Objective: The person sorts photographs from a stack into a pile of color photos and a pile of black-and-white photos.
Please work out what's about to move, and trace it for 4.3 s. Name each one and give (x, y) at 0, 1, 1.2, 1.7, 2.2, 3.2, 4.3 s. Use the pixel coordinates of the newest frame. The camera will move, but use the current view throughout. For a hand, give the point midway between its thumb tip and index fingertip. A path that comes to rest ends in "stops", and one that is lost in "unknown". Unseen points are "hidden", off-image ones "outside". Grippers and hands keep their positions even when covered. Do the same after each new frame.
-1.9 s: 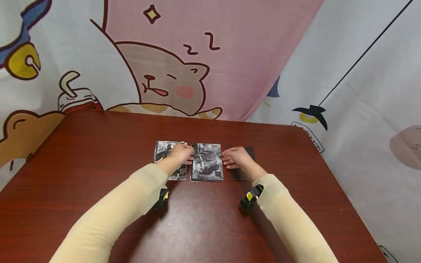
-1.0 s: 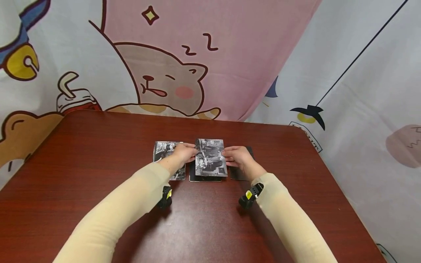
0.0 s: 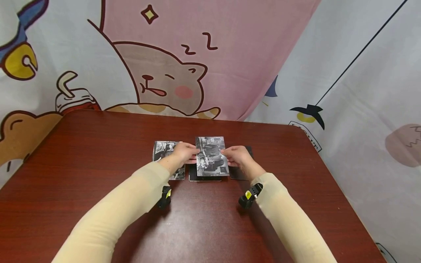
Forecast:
black-and-white scene photo: (212, 156) (199, 155) (195, 154) (188, 154) (183, 156) (170, 159) (170, 165)
left hand: (203, 149) (190, 148) (186, 147) (180, 147) (175, 150) (163, 154) (167, 146)
right hand: (226, 152) (215, 151) (212, 151) (205, 150) (201, 152) (190, 155) (193, 153)

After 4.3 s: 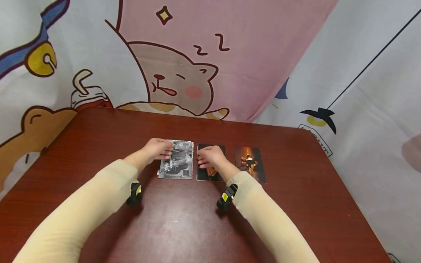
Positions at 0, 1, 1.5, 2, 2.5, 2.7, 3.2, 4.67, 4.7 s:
dark color portrait photo: (211, 167) (211, 167) (211, 167) (224, 161) (223, 159) (222, 157) (224, 154) (232, 154) (232, 154)
left hand: (176, 145) (201, 150) (202, 152) (202, 151) (202, 150) (204, 149) (205, 148) (212, 147) (213, 147)
right hand: (201, 153) (228, 151) (230, 154) (231, 153) (231, 151) (230, 151) (228, 152) (236, 150) (237, 150)

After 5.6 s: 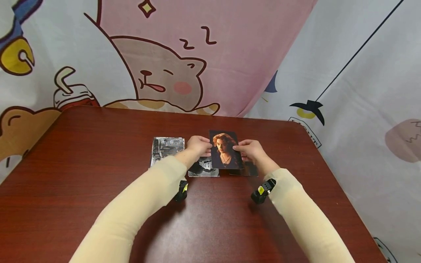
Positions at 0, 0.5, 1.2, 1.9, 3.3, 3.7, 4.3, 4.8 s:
dark color portrait photo: (226, 149) (236, 150) (243, 152) (246, 153) (239, 160) stops
black-and-white photo of two people: (203, 165) (203, 165) (203, 165) (203, 165) (203, 165) (203, 165) (202, 157) (204, 155)
left hand: (216, 144) (225, 145) (232, 150) (235, 153) (197, 145) stops
right hand: (240, 147) (248, 148) (255, 151) (258, 153) (237, 151) (226, 151) (222, 151) (222, 149)

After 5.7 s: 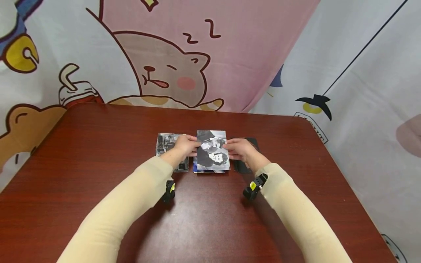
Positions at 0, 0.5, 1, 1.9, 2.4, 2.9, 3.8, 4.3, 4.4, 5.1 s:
black-and-white photo of two people: (212, 150) (212, 147) (209, 145) (197, 145) (190, 146) (182, 148) (171, 151) (172, 155) stops
left hand: (204, 142) (204, 140) (199, 137) (187, 137) (181, 139) (174, 140) (165, 144) (161, 140) (163, 139) (191, 139)
right hand: (228, 145) (228, 144) (225, 142) (214, 142) (208, 142) (201, 143) (193, 147) (195, 146) (198, 144) (221, 143)

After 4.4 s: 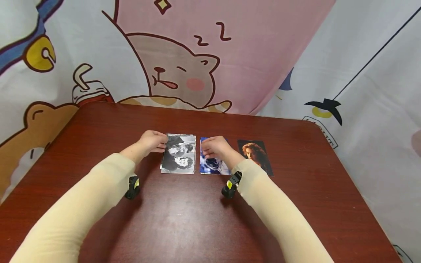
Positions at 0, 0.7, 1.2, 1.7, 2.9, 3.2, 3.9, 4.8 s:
blue and purple illustrated photo: (214, 159) (214, 159) (214, 159) (223, 156) (221, 150) (222, 151) (231, 147) (251, 149)
left hand: (171, 139) (198, 140) (205, 144) (208, 146) (210, 144) (211, 145) (220, 141) (239, 143)
right hand: (205, 145) (228, 145) (233, 147) (234, 148) (234, 145) (234, 147) (243, 144) (263, 145)

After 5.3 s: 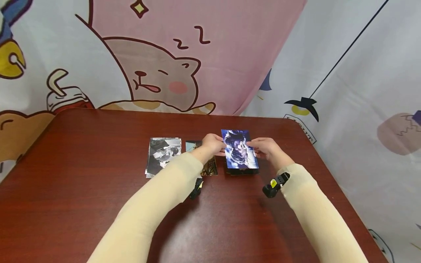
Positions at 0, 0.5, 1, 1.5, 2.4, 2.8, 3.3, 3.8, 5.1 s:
blue and purple illustrated photo: (239, 149) (243, 152) (243, 155) (243, 156) (239, 159) stops
golden-brown color photo with blue sky: (203, 161) (203, 161) (203, 161) (203, 161) (203, 161) (203, 161) (203, 161) (203, 161) (198, 153)
left hand: (230, 144) (233, 148) (232, 152) (233, 154) (211, 141) (192, 138) (186, 142) (189, 144) unknown
right hand: (253, 144) (257, 147) (257, 150) (258, 152) (251, 148) (238, 145) (229, 145) (220, 149) (219, 150)

